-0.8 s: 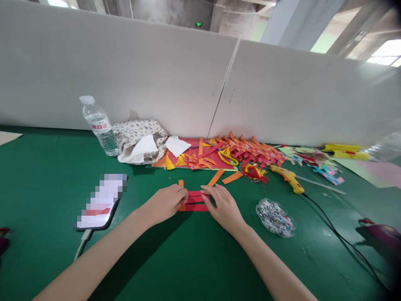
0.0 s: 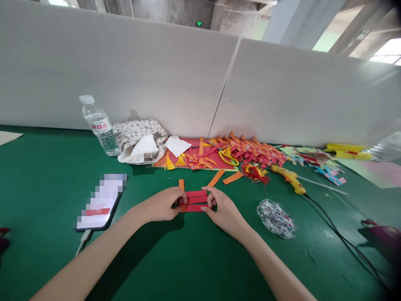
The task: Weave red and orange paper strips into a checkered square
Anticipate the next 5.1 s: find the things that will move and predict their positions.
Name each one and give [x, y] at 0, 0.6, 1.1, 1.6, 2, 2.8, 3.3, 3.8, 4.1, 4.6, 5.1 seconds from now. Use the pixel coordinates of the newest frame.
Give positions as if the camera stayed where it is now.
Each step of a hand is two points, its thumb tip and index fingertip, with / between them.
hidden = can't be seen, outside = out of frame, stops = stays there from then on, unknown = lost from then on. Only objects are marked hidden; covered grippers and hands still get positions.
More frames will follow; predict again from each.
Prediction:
left hand: [179, 207]/[185, 206] [182, 211]/[188, 204] [184, 219]/[191, 201] [185, 208]/[189, 198] [185, 209]/[189, 199] [185, 209]/[188, 199] [184, 208]/[189, 192] [184, 207]/[189, 181] [184, 207]/[182, 201] stops
right hand: [206, 206]/[201, 190] [198, 210]/[189, 194] [196, 217]/[183, 201] [204, 195]/[200, 185] [203, 195]/[199, 184] [204, 191]/[201, 184] [200, 194]/[200, 182] [196, 208]/[189, 185] [198, 206]/[188, 192] [230, 182]/[227, 178] [228, 188]/[232, 178]

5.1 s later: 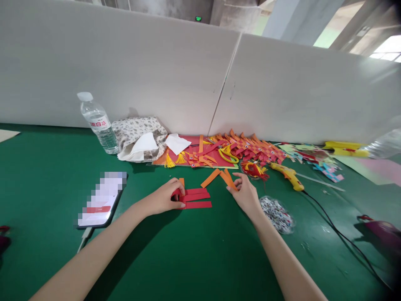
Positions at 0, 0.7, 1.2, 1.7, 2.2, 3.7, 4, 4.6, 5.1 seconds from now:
red and orange paper weave: [194, 199] [191, 200] [187, 198] [185, 196] [185, 200] [190, 201] [192, 200] stops
orange paper strip: [229, 181] [209, 227] [196, 224] [192, 221] [192, 220] [197, 219] stops
left hand: [187, 205]/[183, 198] [187, 206]/[184, 198] [186, 205]/[184, 198] [187, 206]/[184, 198] [180, 178]/[185, 178] [183, 215]/[188, 204] [182, 211]/[187, 205] [187, 206]/[190, 201] [176, 206]/[190, 201]
right hand: [228, 185]/[233, 175] [196, 200]/[197, 199] [197, 204]/[192, 198] [196, 208]/[185, 201] [195, 205]/[189, 197] [199, 204]/[192, 195] [200, 204]/[190, 193] [199, 203]/[194, 195] [199, 203]/[193, 195]

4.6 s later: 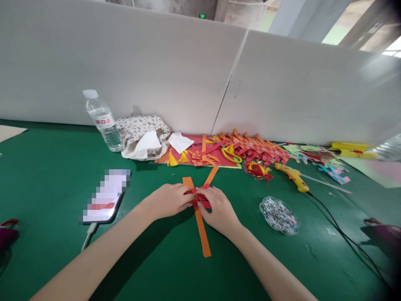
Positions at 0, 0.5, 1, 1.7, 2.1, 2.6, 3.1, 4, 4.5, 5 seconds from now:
red and orange paper weave: [196, 199] [196, 199] [197, 198] [197, 198] [197, 198] [200, 193] [195, 185] [197, 202] stops
orange paper strip: [199, 218] [199, 218] [198, 218] [199, 218] [198, 218] [200, 218] [188, 194] [192, 209] [198, 212] [198, 214]
orange paper strip: [211, 176] [211, 176] [211, 176] [211, 176] [211, 176] [211, 176] [227, 174] stops
left hand: [190, 204]/[193, 200] [179, 204]/[193, 199] [182, 195]/[190, 196] [190, 193]/[193, 186] [181, 196]/[198, 196] [188, 193]/[193, 194] [189, 182]/[189, 179] [188, 197]/[188, 189] [190, 198]/[191, 193] [192, 204]/[190, 196]
right hand: [202, 202]/[196, 194] [201, 202]/[196, 193] [202, 202]/[197, 193] [201, 203]/[197, 194] [202, 202]/[197, 194] [208, 193]/[204, 181] [223, 181]/[221, 176] [208, 206]/[206, 193] [212, 199]/[212, 195] [205, 197]/[211, 182]

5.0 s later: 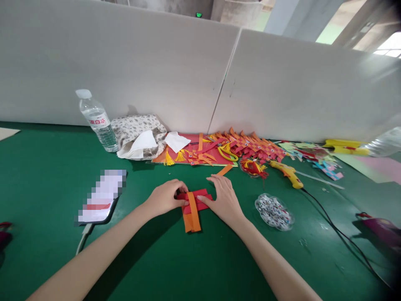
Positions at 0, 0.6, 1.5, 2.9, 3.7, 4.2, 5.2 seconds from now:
orange paper strip: [194, 212] [199, 211] [194, 220] [195, 215] [191, 217] stops
left hand: [188, 202]/[186, 194] [188, 200]/[189, 195] [190, 203]/[189, 194] [188, 203]/[187, 199] [183, 203]/[187, 196] [180, 206]/[185, 198] [185, 207]/[187, 198]
right hand: [201, 195]/[207, 180] [201, 196]/[197, 187] [204, 195]/[201, 183] [201, 194]/[203, 192] [208, 196]/[206, 187] [200, 209]/[199, 204] [202, 214]/[203, 212]

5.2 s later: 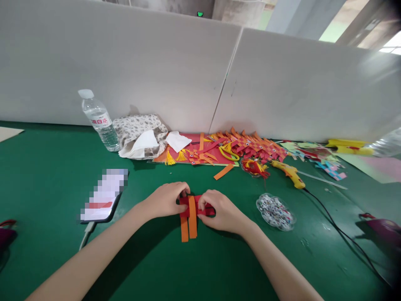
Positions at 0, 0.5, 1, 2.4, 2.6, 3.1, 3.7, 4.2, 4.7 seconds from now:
left hand: [186, 206]/[188, 198] [188, 212]/[189, 197] [187, 213]/[186, 204] [184, 213]/[187, 202] [184, 214]/[187, 202] [184, 214]/[187, 202] [188, 217]/[187, 204] [186, 205]/[188, 202] [185, 207]/[188, 199]
right hand: [203, 214]/[204, 211] [198, 213]/[203, 210] [206, 214]/[198, 208] [204, 194]/[210, 198] [201, 199]/[210, 198] [202, 202]/[211, 200] [206, 200]/[190, 208] [204, 195]/[198, 179] [210, 194]/[200, 198]

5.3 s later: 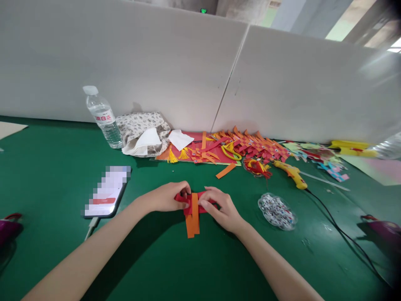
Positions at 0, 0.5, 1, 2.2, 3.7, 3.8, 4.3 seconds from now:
red and orange paper weave: [195, 204] [196, 203] [195, 204] [198, 204] [201, 204] [201, 201] [203, 195]
orange paper strip: [195, 213] [197, 214] [197, 216] [198, 221] [208, 220] [208, 213] [211, 204]
left hand: [189, 205]/[190, 198] [190, 203]/[190, 200] [192, 205]/[185, 202] [195, 207]/[188, 199] [200, 207]/[196, 208] [200, 202]/[196, 203] [200, 197]/[201, 194]
right hand: [203, 200]/[204, 209] [195, 207]/[197, 191] [194, 209]/[193, 199] [220, 183]/[218, 176] [209, 189]/[214, 173] [211, 185]/[216, 172] [210, 189]/[211, 176]

